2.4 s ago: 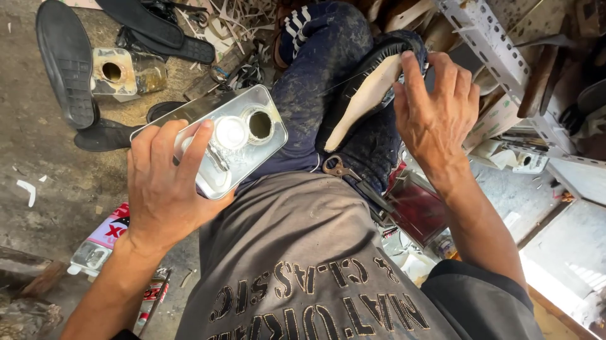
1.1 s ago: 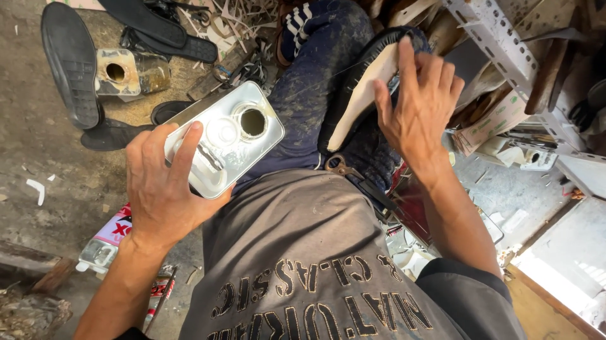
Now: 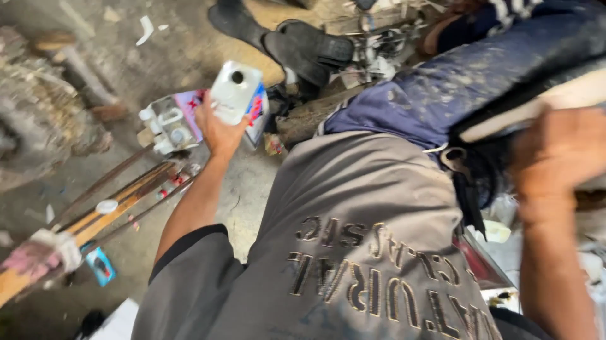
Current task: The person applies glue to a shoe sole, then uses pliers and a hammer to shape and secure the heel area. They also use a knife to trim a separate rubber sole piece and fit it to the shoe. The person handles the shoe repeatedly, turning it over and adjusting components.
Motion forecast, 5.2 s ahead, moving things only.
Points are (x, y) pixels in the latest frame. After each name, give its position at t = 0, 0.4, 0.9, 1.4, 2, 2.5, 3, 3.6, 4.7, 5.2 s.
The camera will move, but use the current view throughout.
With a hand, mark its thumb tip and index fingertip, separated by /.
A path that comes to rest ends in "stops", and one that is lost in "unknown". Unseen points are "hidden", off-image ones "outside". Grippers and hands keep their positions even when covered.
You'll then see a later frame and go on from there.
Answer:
metal glue tin with blue and red label: (240, 99) (243, 111) (257, 116) stops
black leather shoe on wooden last: (535, 109) (535, 109) (535, 109) (535, 109) outside outside outside (560, 109) (548, 81) (554, 78)
left hand: (246, 117)/(209, 91) (248, 120)/(209, 126) (271, 135)/(223, 136) (461, 62)/(477, 9) outside outside outside outside outside outside
right hand: (548, 123)/(541, 135) (526, 121)/(516, 123) (495, 142)/(492, 137) (538, 164)/(512, 158) (551, 172)/(528, 164) (580, 205)/(566, 177) (584, 205)/(567, 159) (518, 151)/(520, 152) (549, 153)/(533, 142) (547, 152)/(531, 143)

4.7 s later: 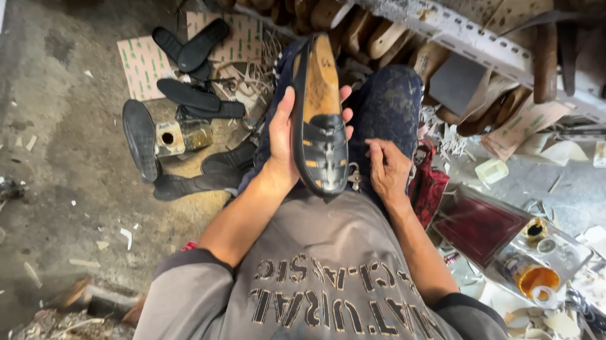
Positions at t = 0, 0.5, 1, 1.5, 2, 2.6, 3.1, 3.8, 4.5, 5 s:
black leather shoe on wooden last: (320, 115) (323, 110) (329, 112) (333, 124) (331, 130) (334, 151) (342, 112) (330, 103) (338, 107) (359, 89)
left hand: (290, 91)/(339, 85) (293, 82)/(343, 77) (292, 81)/(358, 82) (287, 91)/(374, 103) (291, 101)/(373, 114) (369, 123)/(380, 155) (390, 141)/(390, 103) (380, 122)/(385, 99) (383, 131)/(389, 103) (389, 101)/(389, 85)
right hand: (377, 145)/(367, 142) (374, 145)/(367, 143) (374, 145)/(366, 143) (367, 146)/(372, 151) (378, 139)/(377, 126) (390, 159)/(394, 126) (395, 130)/(392, 99) (376, 126)/(387, 99) (441, 97)/(475, 61) (540, 49)/(559, 24)

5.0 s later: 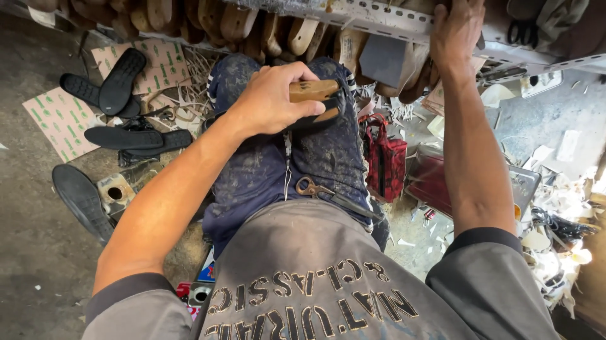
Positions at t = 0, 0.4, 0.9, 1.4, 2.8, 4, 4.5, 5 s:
black leather shoe on wooden last: (289, 102) (292, 100) (301, 106) (304, 102) (280, 139) (291, 133) (277, 127) (268, 91)
metal pincer pliers: (333, 197) (333, 197) (333, 197) (333, 197) (333, 197) (327, 192) (350, 195) (358, 145)
cobbler's hammer with wooden handle: (460, 19) (431, 64) (390, 121) (383, 138) (426, 8) (425, 35) stops
left hand: (320, 107)/(316, 90) (323, 107)/(317, 90) (322, 119)/(318, 97) (324, 113)/(318, 93) (260, 168)/(264, 87) (277, 140)/(253, 110) (308, 141)/(285, 104) (290, 95)/(263, 54)
right hand: (447, 10)/outside (427, 55)/(418, 64) (384, 111)/(378, 122) (378, 132)/(370, 147) (401, 28)/(415, 6) (337, 203)/(345, 191) (351, 194)/(347, 194) (359, 141)/(333, 137)

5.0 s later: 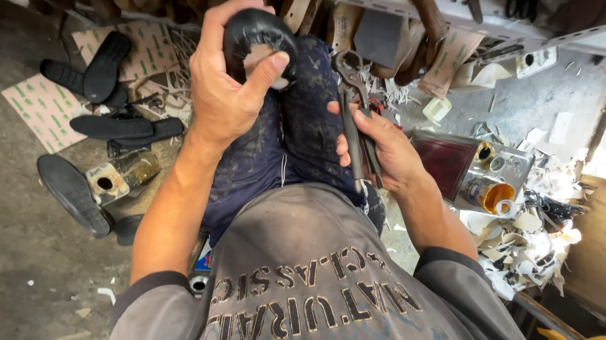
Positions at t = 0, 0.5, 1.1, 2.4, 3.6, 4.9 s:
black leather shoe on wooden last: (260, 49) (280, 60) (292, 72) (306, 82) (281, 44) (248, 23)
metal pincer pliers: (356, 115) (352, 118) (342, 119) (368, 132) (349, 81) (337, 104)
left hand: (284, 53)/(255, 7) (298, 72)/(284, 13) (299, 101)/(307, 44) (321, 101)/(327, 57) (297, 55)/(300, 27) (274, 46)/outside
right hand: (356, 111)/(329, 109) (345, 145)/(343, 161) (357, 150)/(343, 115) (388, 165)/(369, 158) (379, 121)/(360, 88) (365, 137)/(358, 120)

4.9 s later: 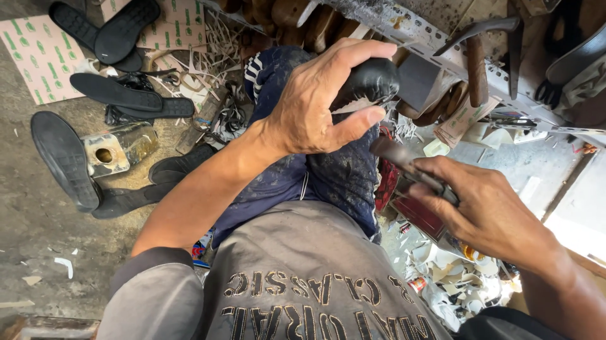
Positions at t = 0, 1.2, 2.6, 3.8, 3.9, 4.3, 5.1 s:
black leather shoe on wooden last: (365, 85) (353, 104) (366, 115) (359, 127) (358, 131) (357, 118) (346, 100)
metal pincer pliers: (413, 171) (385, 151) (399, 179) (375, 187) (371, 190) (366, 181) (369, 137)
left hand: (380, 111)/(386, 50) (355, 114)/(372, 99) (368, 131)/(382, 96) (362, 171)/(381, 121) (363, 165)/(378, 125) (358, 140)/(370, 105) (344, 108)/(355, 76)
right hand: (419, 199)/(413, 179) (382, 165)/(379, 169) (393, 204)/(378, 183) (370, 199)/(372, 210) (365, 200)/(365, 202) (368, 196)/(357, 166) (391, 158)/(378, 148)

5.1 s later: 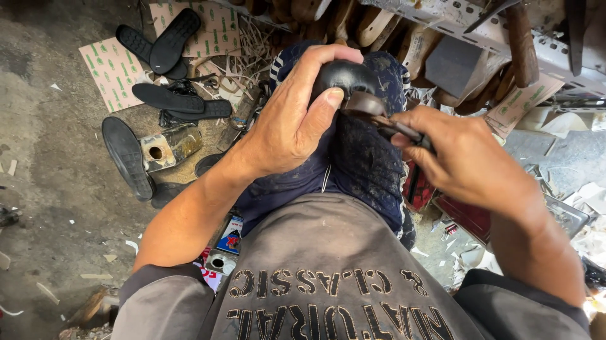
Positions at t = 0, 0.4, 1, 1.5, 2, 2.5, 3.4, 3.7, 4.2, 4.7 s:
black leather shoe on wooden last: (343, 83) (357, 87) (364, 99) (367, 109) (355, 94) (358, 88) (354, 91) (355, 84) (356, 93) (347, 100)
metal pincer pliers: (386, 123) (396, 134) (399, 147) (396, 159) (382, 133) (382, 133) (376, 137) (377, 127) (362, 152) (374, 195)
left hand: (337, 91)/(355, 57) (352, 99)/(367, 64) (364, 112)/(375, 80) (369, 124)/(382, 93) (348, 101)/(358, 69) (352, 96)/(363, 65) (347, 104)/(356, 69) (343, 92)/(351, 61) (347, 115)/(356, 82) (361, 113)/(355, 49)
right hand: (411, 145)/(396, 135) (430, 152)/(398, 128) (430, 158)/(416, 143) (413, 178)/(419, 158) (400, 156)/(372, 122) (397, 144)/(382, 138) (384, 153)/(365, 127) (365, 144)/(361, 134) (344, 164)/(346, 166) (482, 82)/(469, 84)

